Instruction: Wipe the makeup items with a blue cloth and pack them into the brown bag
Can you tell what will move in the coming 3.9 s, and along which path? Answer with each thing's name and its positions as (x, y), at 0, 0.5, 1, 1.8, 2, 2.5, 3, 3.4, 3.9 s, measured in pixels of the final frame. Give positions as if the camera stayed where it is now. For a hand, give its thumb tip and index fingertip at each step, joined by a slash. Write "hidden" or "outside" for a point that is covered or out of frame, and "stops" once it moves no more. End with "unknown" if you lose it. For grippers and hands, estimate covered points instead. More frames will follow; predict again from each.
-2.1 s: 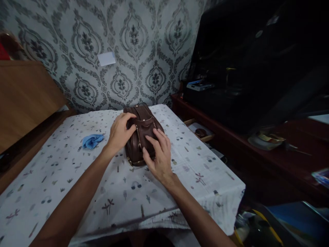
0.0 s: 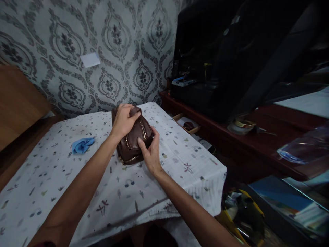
left hand: (138, 113)/(137, 114) (124, 120)/(125, 115) (119, 120)/(117, 123) (120, 129)/(120, 124) (119, 129)/(120, 122) (117, 122)/(118, 129) (122, 128)/(122, 133) (142, 121)/(142, 118) (140, 118)/(138, 120)
right hand: (140, 138)/(150, 127) (131, 143)/(149, 125) (133, 142)/(148, 124) (132, 145)/(128, 135) (132, 145)/(128, 135) (132, 145)/(127, 136) (135, 144)/(132, 132) (143, 136)/(150, 127) (142, 135)/(148, 127)

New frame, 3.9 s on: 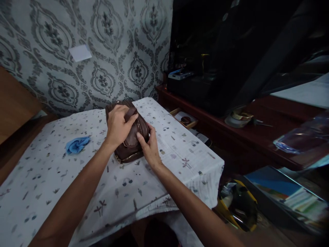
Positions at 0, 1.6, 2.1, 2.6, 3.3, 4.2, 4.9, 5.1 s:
brown leather bag: (127, 132) hidden hidden (115, 131) (125, 134) stops

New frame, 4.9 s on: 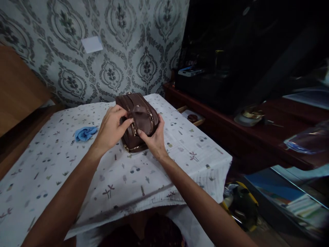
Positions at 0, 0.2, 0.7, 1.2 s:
left hand: (131, 117)/(128, 121) (133, 120)/(131, 124) (134, 122)/(133, 123) (152, 115)/(152, 115)
right hand: (138, 130)/(158, 112) (138, 130)/(158, 112) (145, 129)/(157, 111) (149, 127)/(158, 112)

